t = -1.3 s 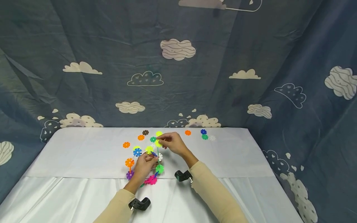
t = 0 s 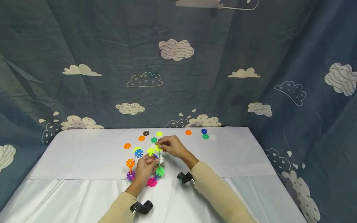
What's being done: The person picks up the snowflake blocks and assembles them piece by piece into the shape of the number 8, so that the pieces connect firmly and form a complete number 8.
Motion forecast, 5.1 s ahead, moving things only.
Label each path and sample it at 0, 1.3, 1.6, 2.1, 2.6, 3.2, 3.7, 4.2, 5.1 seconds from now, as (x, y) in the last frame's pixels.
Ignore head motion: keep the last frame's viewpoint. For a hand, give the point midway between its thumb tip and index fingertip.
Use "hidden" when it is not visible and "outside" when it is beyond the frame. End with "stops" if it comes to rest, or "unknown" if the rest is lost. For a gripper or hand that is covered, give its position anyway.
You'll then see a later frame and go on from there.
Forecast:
multicolored snowflake block ring assembly: (146, 168) (165, 175) (158, 176) (153, 177) (153, 177) (158, 173) stops
yellow snowflake block: (158, 148) (162, 152) (154, 154) (147, 156) (147, 154) (151, 151) stops
yellow snowflake block: hidden (150, 153) (150, 153) (150, 153) (152, 152) (156, 148) (152, 145) (151, 146) (149, 149)
left hand: (163, 158) (171, 164) (152, 154) (151, 156) (152, 155) (154, 152) stops
right hand: (163, 145) (168, 149) (162, 151) (159, 149) (157, 153) (162, 145) (158, 141) (156, 141) (154, 144)

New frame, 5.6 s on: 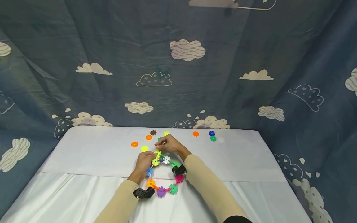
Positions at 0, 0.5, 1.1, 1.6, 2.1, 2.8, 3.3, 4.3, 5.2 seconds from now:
multicolored snowflake block ring assembly: (165, 175) (165, 176) (165, 177) (164, 177) (165, 177) (165, 177) (165, 177) (167, 178) (175, 175)
white snowflake block: (160, 147) (160, 147) (160, 147) (161, 148) (162, 149) (157, 141) (156, 142) (155, 147) (153, 152)
right hand: (162, 146) (161, 145) (166, 147) (167, 151) (168, 148) (162, 139) (162, 139) (160, 144) (169, 140)

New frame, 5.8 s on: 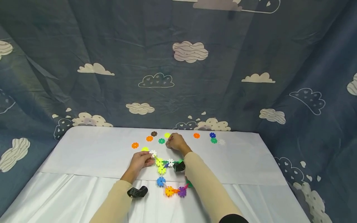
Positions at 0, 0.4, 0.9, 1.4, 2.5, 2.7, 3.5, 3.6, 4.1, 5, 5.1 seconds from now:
brown snowflake block: (168, 144) (160, 148) (155, 148) (154, 150) (154, 152) stops
white snowflake block: (222, 142) (222, 142) (222, 142) (222, 142) (222, 142) (222, 142) (222, 142) (222, 142) (222, 142) (214, 138) (205, 140)
right hand: (173, 143) (166, 144) (161, 145) (159, 145) (158, 149) (157, 149) (160, 144) (160, 144) (197, 135) (218, 137) (208, 136)

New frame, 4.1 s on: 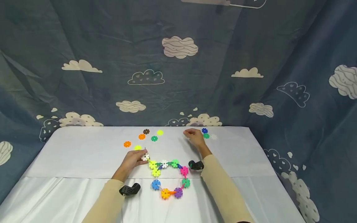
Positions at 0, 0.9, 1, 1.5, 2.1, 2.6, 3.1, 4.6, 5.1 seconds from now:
multicolored snowflake block ring assembly: (170, 178) (170, 178) (170, 178) (170, 178) (170, 178) (171, 179) (170, 178) (180, 169) (180, 170)
white snowflake block: (146, 157) (145, 157) (145, 157) (145, 157) (145, 157) (146, 159) (147, 158) (148, 164) (148, 164)
brown snowflake block: (146, 151) (145, 151) (145, 151) (146, 151) (146, 152) (145, 153) (146, 153) (146, 159) (146, 159)
white snowflake block: (214, 137) (206, 133) (197, 136) (151, 143) (145, 146) (144, 147) (144, 148) (144, 154) (144, 155)
right hand: (190, 132) (210, 133) (201, 132) (158, 139) (151, 142) (150, 144) (149, 144) (191, 132) (210, 134)

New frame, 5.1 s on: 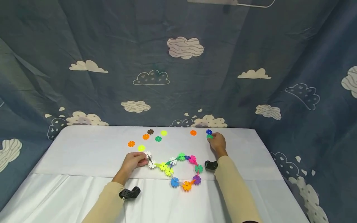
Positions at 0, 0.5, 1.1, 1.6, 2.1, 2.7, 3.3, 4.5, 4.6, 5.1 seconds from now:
white snowflake block: (148, 155) (148, 154) (148, 154) (148, 154) (148, 154) (147, 155) (146, 158) (144, 161) stops
green snowflake block: (210, 137) (202, 140) (164, 142) (151, 148) (148, 150) (148, 151) (148, 152) (145, 155) stops
right hand: (215, 136) (208, 138) (169, 138) (156, 144) (153, 146) (153, 146) (153, 147) (198, 132) (199, 132) (196, 135)

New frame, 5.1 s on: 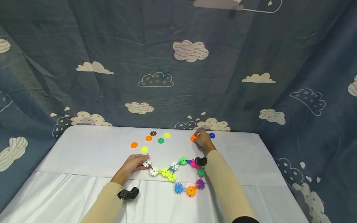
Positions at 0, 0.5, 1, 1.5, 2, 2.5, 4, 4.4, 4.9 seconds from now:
orange snowflake block: (194, 138) (172, 143) (154, 149) (150, 151) (149, 152) (149, 154) stops
dark blue snowflake block: (212, 136) (212, 136) (212, 136) (212, 136) (212, 136) (212, 136) (212, 136) (210, 137) (196, 141)
right hand: (199, 138) (177, 140) (159, 146) (155, 148) (155, 150) (155, 151) (218, 135) (216, 137) (201, 141)

